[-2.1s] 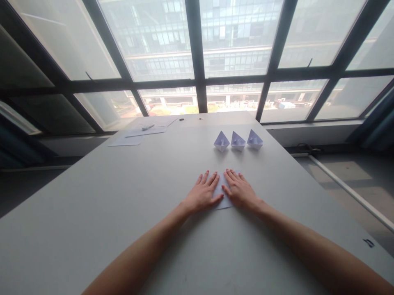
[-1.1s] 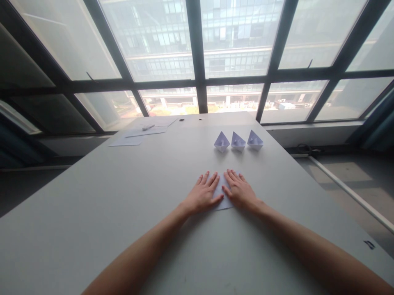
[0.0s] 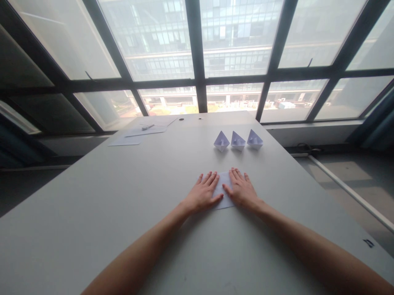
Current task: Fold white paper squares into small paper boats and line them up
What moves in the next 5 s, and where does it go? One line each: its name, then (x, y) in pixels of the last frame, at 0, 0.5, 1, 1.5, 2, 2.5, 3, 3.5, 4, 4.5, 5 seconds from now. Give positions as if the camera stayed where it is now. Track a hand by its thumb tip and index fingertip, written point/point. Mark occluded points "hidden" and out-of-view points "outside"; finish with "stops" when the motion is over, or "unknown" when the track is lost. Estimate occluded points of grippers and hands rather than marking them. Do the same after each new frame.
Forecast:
folded white paper sheet: (222, 190) (222, 190) (222, 190) (222, 190) (222, 190) (222, 190) (222, 190) (224, 188) (214, 194) (216, 193) (219, 193)

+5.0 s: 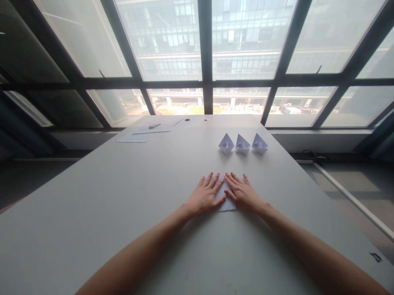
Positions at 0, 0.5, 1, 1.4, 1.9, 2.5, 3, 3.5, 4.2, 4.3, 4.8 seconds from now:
right hand: (225, 191)/(223, 177) (225, 200)/(223, 178) (228, 210)/(223, 178) (227, 209)/(224, 178) (228, 210)/(223, 178) (230, 213)/(223, 178) (226, 202)/(225, 176) (226, 197)/(224, 176) unknown

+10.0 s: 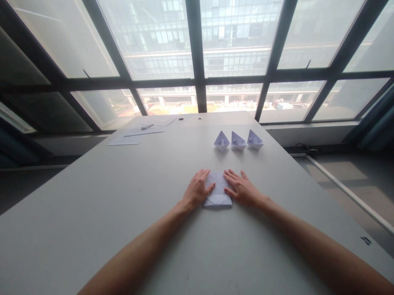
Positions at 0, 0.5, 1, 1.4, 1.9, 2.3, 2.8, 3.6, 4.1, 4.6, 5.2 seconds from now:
left hand: (213, 184)/(212, 171) (216, 185)/(221, 169) (209, 177)/(214, 173) (217, 187)/(219, 179) (220, 195)/(226, 181) (222, 198)/(228, 188) (223, 199)/(224, 179) (224, 197)/(222, 178) unknown
right hand: (225, 190)/(222, 175) (226, 190)/(221, 169) (231, 185)/(221, 178) (240, 169)/(236, 173) (240, 172)/(235, 172) (240, 172)/(233, 172) (227, 185)/(226, 172) (232, 180)/(232, 168) (235, 180)/(233, 166) (237, 175)/(233, 163) (228, 181)/(225, 180)

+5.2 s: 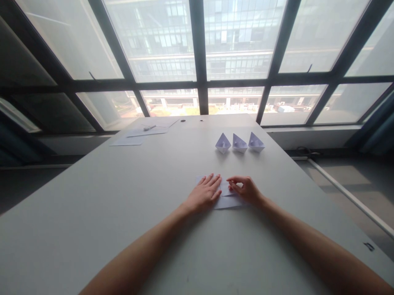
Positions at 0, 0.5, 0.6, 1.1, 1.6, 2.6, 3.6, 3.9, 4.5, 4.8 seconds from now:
left hand: (222, 192)/(223, 179) (223, 194)/(223, 178) (223, 195)/(224, 179) (223, 195)/(223, 179) (221, 193)/(224, 179) (215, 189)/(215, 175) (220, 196)/(219, 177) (220, 191)/(219, 177) (220, 192)/(217, 175) (221, 192)/(217, 173)
right hand: (229, 183)/(226, 182) (227, 191)/(220, 182) (227, 191)/(219, 182) (228, 189)/(221, 177) (224, 193)/(216, 181) (223, 190)/(224, 175) unknown

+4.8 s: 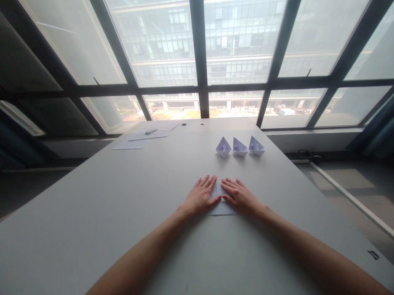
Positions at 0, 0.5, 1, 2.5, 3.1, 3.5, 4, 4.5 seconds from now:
right hand: (224, 197)/(219, 185) (224, 197)/(219, 184) (224, 197)/(219, 185) (233, 195)/(219, 185) (224, 197)/(219, 185) (228, 194)/(219, 185) (227, 193)/(219, 186) (223, 198)/(216, 195)

